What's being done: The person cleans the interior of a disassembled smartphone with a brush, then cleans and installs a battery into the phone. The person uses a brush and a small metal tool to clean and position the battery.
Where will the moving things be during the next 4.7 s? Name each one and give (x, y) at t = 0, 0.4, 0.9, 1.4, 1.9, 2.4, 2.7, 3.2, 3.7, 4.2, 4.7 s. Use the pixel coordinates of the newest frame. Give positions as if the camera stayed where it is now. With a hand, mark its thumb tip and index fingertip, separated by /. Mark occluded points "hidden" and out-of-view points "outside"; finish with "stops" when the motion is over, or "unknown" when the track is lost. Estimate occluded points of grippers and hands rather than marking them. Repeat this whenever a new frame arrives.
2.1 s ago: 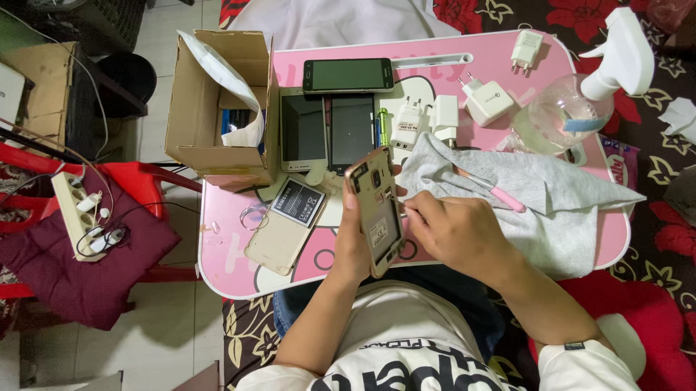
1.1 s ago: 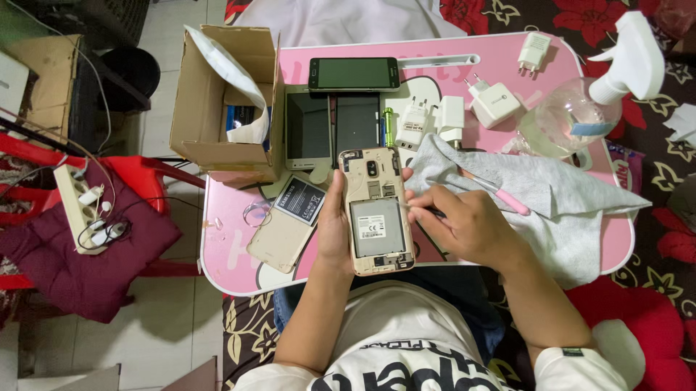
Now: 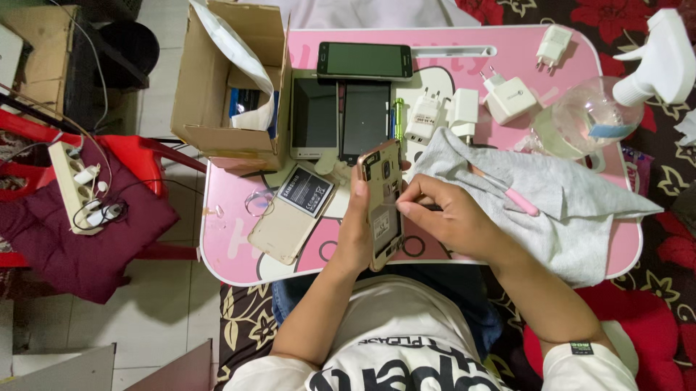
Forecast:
gold smartphone without back cover: (381, 204) (378, 201) (377, 200) (356, 201) (365, 206) (359, 211) (369, 209) (355, 204) (362, 204) (363, 204) (379, 204)
small metal tool with black handle: (408, 206) (422, 236) (409, 246) (406, 242) (402, 238) (399, 230) (402, 237) (404, 233) (420, 213) (409, 211) (406, 216)
left hand: (357, 184)/(384, 151) (346, 202)/(382, 147) (345, 221)/(385, 158) (321, 241)/(350, 157) (347, 249)/(363, 171) (339, 262)/(352, 176) (353, 252)/(369, 179) (331, 247)/(344, 162) (335, 251)/(355, 166) (350, 251)/(360, 166) (361, 241)/(370, 178)
right hand: (398, 210)/(398, 209) (421, 237)/(426, 230) (416, 258)/(420, 249) (412, 252)/(418, 243) (406, 251)/(411, 237) (403, 231)/(404, 234) (408, 253)/(412, 238) (407, 238)/(411, 233) (415, 219)/(421, 213) (410, 221)/(414, 207) (411, 230)/(420, 214)

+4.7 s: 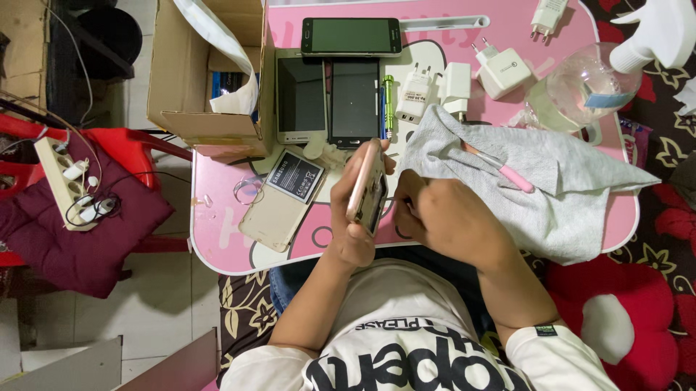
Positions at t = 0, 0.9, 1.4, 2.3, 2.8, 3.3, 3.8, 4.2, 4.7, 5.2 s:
gold smartphone without back cover: (369, 188) (351, 187) (375, 186) (364, 191) (367, 193) (365, 189) (359, 185) (380, 189) (389, 189) (365, 182)
small metal tool with black handle: (400, 200) (405, 192) (403, 195) (414, 195) (415, 193) (411, 194) (416, 184) (408, 191) (415, 189) (409, 191)
left hand: (350, 227)/(359, 162) (335, 229)/(339, 153) (360, 227)/(370, 162) (345, 237)/(361, 156) (344, 241)/(349, 174) (344, 234)/(350, 165) (337, 230)/(346, 145) (364, 234)/(374, 167) (373, 233)/(384, 168) (345, 227)/(354, 147)
right hand: (405, 214)/(415, 197) (397, 201)/(405, 192) (407, 204)/(406, 191) (407, 202)/(417, 193) (414, 201)/(420, 190) (411, 204)/(419, 188) (409, 188)/(414, 182) (419, 198)/(413, 194) (416, 205)/(420, 190) (411, 193)/(415, 191)

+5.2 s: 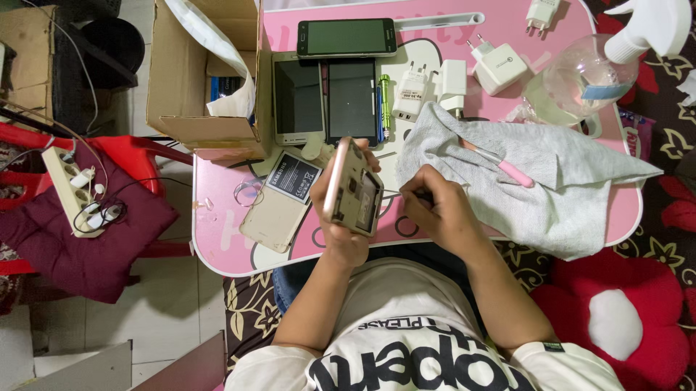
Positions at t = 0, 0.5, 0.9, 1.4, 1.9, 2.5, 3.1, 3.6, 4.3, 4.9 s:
gold smartphone without back cover: (353, 188) (363, 190) (373, 190) (343, 182) (346, 184) (374, 186) (343, 178) (372, 186) (392, 191) (400, 201)
small metal tool with black handle: (403, 193) (406, 193) (409, 193) (403, 193) (402, 192) (395, 203) (432, 196) (466, 190) stops
pink-handled brush: (498, 163) (498, 163) (498, 163) (498, 163) (498, 163) (498, 163) (498, 163) (490, 168) (427, 217) (428, 216)
left hand: (335, 233)/(342, 154) (345, 232)/(354, 159) (356, 231)/(368, 166) (320, 215)/(328, 145) (321, 213)/(333, 141) (363, 209)/(370, 149) (297, 173)/(321, 132) (338, 167)/(361, 138) (347, 154)/(400, 137) (365, 161)/(421, 154)
right hand: (405, 196)/(408, 194) (405, 204)/(408, 193) (413, 205)/(416, 192) (395, 193)/(400, 189) (403, 199)/(405, 191) (404, 213)/(407, 201) (453, 192)/(447, 168) (505, 181)/(512, 169) (441, 214)/(432, 209) (431, 204)/(430, 203)

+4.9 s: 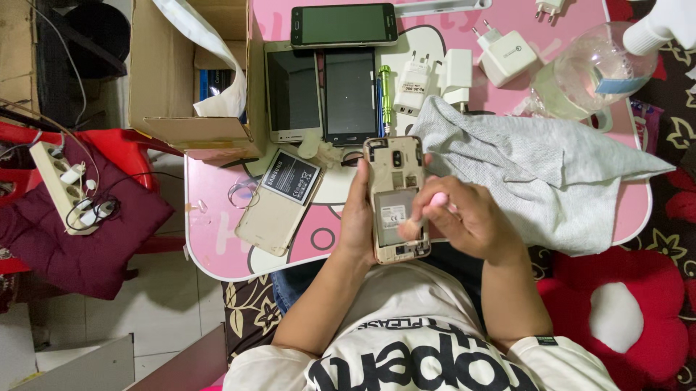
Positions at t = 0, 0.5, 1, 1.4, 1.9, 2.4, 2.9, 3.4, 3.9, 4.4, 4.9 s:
pink-handled brush: (424, 215) (414, 232) (404, 207) (410, 212) (399, 205) (398, 209) (392, 201) (387, 196) (401, 190) (412, 188) (418, 206)
left hand: (359, 159)/(418, 151) (363, 163)/(419, 154) (361, 160)/(420, 156) (355, 165)/(404, 148) (348, 164)/(397, 147) (344, 163)/(394, 143) (343, 167)/(390, 145) (347, 167)/(395, 149) stops
right hand: (427, 204)/(426, 203) (411, 235)/(412, 230) (402, 202)/(405, 199) (407, 208)/(412, 199) (397, 206)/(397, 198) (399, 211)/(400, 204) (391, 199)/(391, 194) (382, 197)/(382, 191) (397, 190)/(397, 186) (407, 184)/(409, 180) (412, 202)/(409, 206)

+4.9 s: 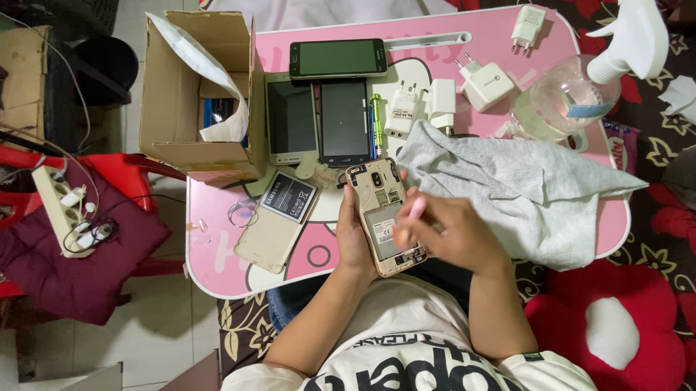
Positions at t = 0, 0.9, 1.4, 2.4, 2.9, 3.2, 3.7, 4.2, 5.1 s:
gold smartphone without back cover: (386, 217) (384, 217) (383, 218) (385, 219) (380, 220) (383, 219) (390, 219) (401, 225) (398, 221)
pink-handled brush: (412, 220) (398, 235) (396, 241) (395, 238) (395, 234) (408, 216) (443, 186) (421, 206) (475, 213)
left hand: (344, 187)/(390, 169) (346, 184)/(394, 168) (344, 186)/(393, 169) (345, 188)/(391, 172) (339, 186)/(396, 178) (345, 188)/(389, 170) (350, 188)/(404, 179) (368, 194)/(412, 198) (367, 188)/(396, 187)
right hand: (406, 216)/(404, 220) (389, 232)/(392, 229) (385, 246)/(385, 236) (383, 242)/(385, 239) (387, 236)/(383, 236) (406, 212)/(406, 212) (441, 196)/(436, 191) (420, 217)/(417, 212) (477, 215)/(466, 211)

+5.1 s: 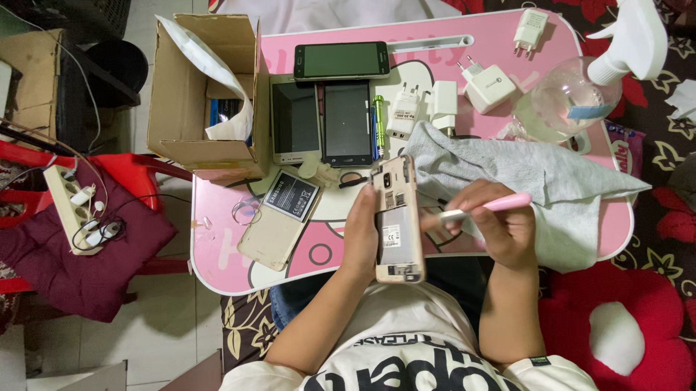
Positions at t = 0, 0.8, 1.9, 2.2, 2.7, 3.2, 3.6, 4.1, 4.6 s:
gold smartphone without back cover: (398, 219) (400, 224) (389, 209) (399, 211) (400, 219) (398, 217) (393, 217) (418, 194) (394, 201)
pink-handled brush: (474, 211) (402, 263) (457, 237) (451, 181) (414, 194) (400, 207) (401, 217) (517, 176) (491, 184)
left hand: (367, 186)/(397, 185) (367, 193)/(404, 191) (353, 183)/(401, 178) (362, 189)/(407, 183) (368, 193)/(388, 168) (364, 190)/(397, 178) (359, 188)/(397, 177) (412, 219)/(421, 180) (420, 227)/(432, 191)
right hand: (477, 213)/(466, 209) (395, 282)/(395, 253) (451, 235)/(468, 236) (445, 181)/(457, 182) (411, 205)/(405, 181) (402, 207)/(402, 202) (401, 220)/(398, 215) (514, 187)/(516, 174) (488, 193)/(493, 185)

